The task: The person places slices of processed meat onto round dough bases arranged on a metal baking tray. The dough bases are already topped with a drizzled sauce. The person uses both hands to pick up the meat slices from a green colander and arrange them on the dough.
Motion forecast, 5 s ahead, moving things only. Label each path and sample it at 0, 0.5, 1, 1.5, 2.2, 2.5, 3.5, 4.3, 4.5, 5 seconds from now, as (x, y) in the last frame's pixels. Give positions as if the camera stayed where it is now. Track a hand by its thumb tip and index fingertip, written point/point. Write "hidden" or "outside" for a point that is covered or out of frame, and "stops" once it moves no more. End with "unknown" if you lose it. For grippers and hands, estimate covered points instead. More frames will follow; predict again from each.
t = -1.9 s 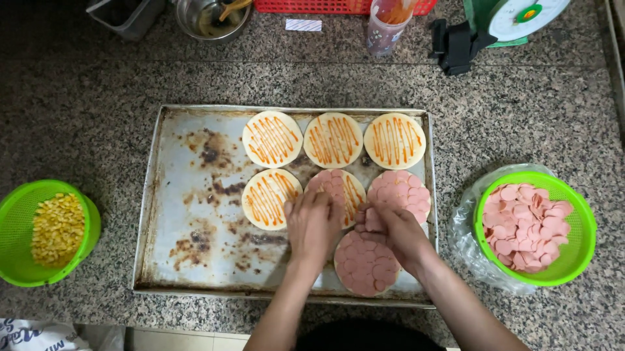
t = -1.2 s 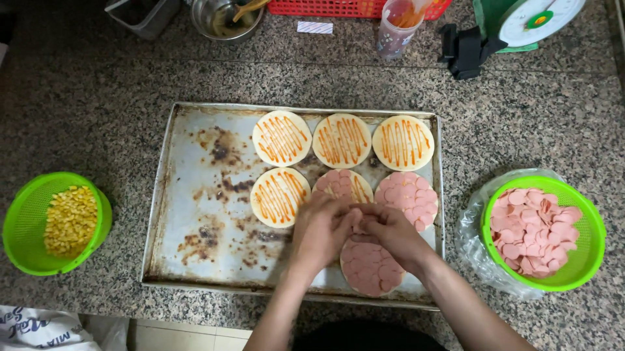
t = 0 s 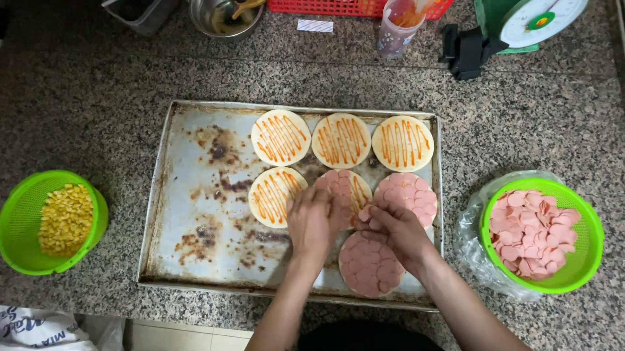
handful of pink meat slices: (367, 215) (367, 219) (368, 225) (350, 222) (369, 213) (372, 216) (368, 215) (360, 214) (357, 217) (365, 208)
left hand: (338, 202)/(331, 205) (360, 219)/(356, 216) (360, 225)/(358, 216) (343, 220)/(343, 215) (345, 218)/(341, 218) (336, 213)/(330, 215) (366, 221)/(361, 215) (350, 204)/(352, 192) (348, 210)/(350, 208) (313, 196)/(312, 200)
right hand: (369, 206)/(367, 210) (366, 209)/(360, 209) (360, 205)/(357, 211) (342, 220)/(341, 211) (372, 215)/(367, 202) (370, 217)/(366, 201) (377, 197)/(357, 196) (361, 202)/(353, 204) (355, 208)/(348, 207) (365, 200)/(362, 202)

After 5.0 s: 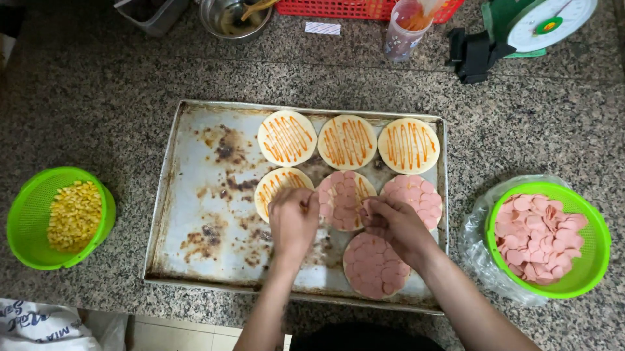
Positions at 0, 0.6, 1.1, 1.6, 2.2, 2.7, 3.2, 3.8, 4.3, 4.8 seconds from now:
handful of pink meat slices: (369, 210) (371, 207) (367, 220) (367, 223) (373, 218) (367, 213) (363, 216) (368, 216) (365, 212) (370, 208)
left hand: (318, 198)/(316, 201) (331, 191)/(326, 191) (357, 211)/(362, 204) (356, 212)/(354, 213) (335, 208)/(333, 210) (330, 203)/(324, 207) (359, 236)/(358, 230) (334, 217)/(334, 215) (333, 212)/(326, 213) (368, 207)/(365, 204)

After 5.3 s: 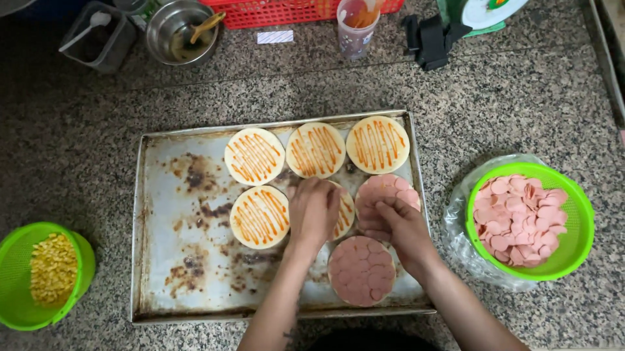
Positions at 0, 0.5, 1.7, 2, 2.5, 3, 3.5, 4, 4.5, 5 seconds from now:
handful of pink meat slices: hidden hidden hidden hidden hidden hidden (515, 202) (445, 212) (380, 215) (370, 219)
left hand: (340, 193)/(337, 195) (331, 188)/(324, 190) (423, 245)/(418, 246) (456, 270)/(446, 260) (451, 279)/(446, 276) (429, 259)/(427, 252) (405, 243)/(405, 242) (421, 233)/(419, 226) (375, 226)/(369, 219) (362, 225)/(360, 223)
right hand: (376, 205)/(373, 204) (375, 206)/(368, 204) (524, 235)/(505, 215) (488, 239)/(480, 225) (497, 218)/(483, 207) (501, 228)/(484, 201) (523, 204)/(513, 197) (441, 205)/(438, 207) (379, 201)/(373, 204) (366, 198)/(361, 207)

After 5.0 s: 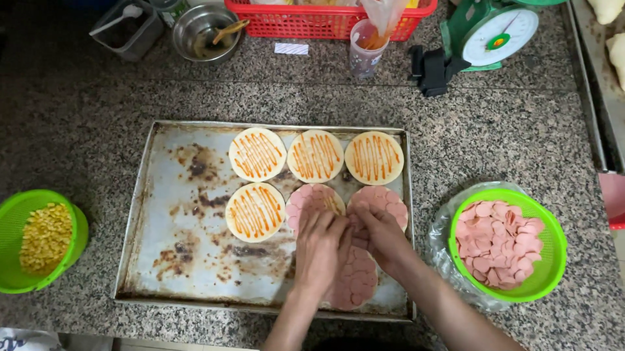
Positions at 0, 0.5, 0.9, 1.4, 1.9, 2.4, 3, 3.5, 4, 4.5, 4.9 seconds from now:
handful of pink meat slices: (358, 225) (365, 220) (377, 219) (375, 218) (373, 224) (369, 224) (373, 215) (366, 219) (361, 226) (370, 223) (369, 224)
left hand: (351, 227)/(348, 225) (327, 216)/(329, 216) (345, 200)/(340, 202) (333, 200)/(328, 204) (367, 223)/(370, 214) (363, 228)/(363, 224) (340, 215)/(335, 215) (336, 212)/(328, 212) (354, 228)/(353, 226) (343, 227)/(337, 229) (337, 224)/(329, 224)
right hand: (357, 205)/(352, 213) (365, 203)/(355, 207) (375, 206)/(370, 214) (369, 207)/(366, 206) (375, 206)/(362, 204) (361, 218)/(353, 210) (369, 211)/(367, 209) (366, 214)/(363, 216) (361, 219)/(356, 224) (371, 217)/(366, 219) (371, 219)/(365, 221)

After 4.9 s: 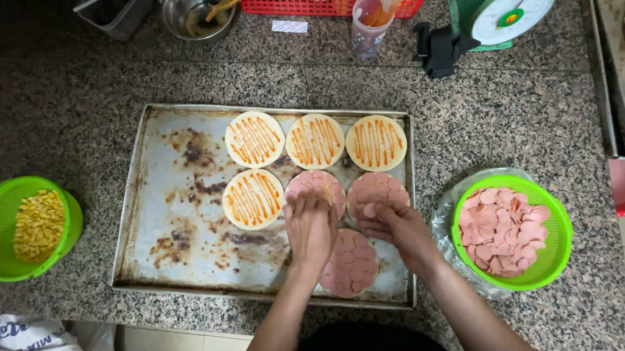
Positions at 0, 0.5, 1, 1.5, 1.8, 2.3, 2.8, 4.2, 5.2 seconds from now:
handful of pink meat slices: (370, 211) (357, 213) (372, 216) (373, 213) (363, 214) (354, 213) (352, 216) (359, 212) (368, 212)
left hand: (337, 210)/(329, 210) (354, 216)/(348, 214) (319, 214)/(318, 218) (326, 219)/(321, 211) (327, 219)/(321, 219) (354, 216)/(353, 207) (345, 216)/(343, 218) (323, 198)/(321, 193) (326, 202)/(322, 207)
right hand: (372, 205)/(365, 207) (356, 212)/(356, 210) (366, 213)/(359, 204) (371, 207)/(361, 207) (362, 212)/(355, 209) (356, 210)/(351, 208) (353, 212)/(347, 213) (351, 207)/(349, 202) (362, 206)/(357, 208)

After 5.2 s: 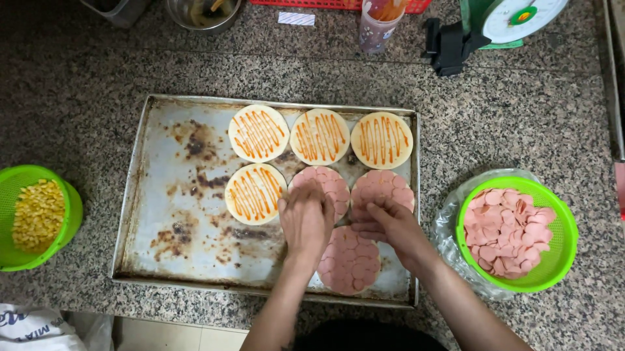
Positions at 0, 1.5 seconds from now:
right hand: (367, 204)/(361, 206) (346, 223)/(339, 211)

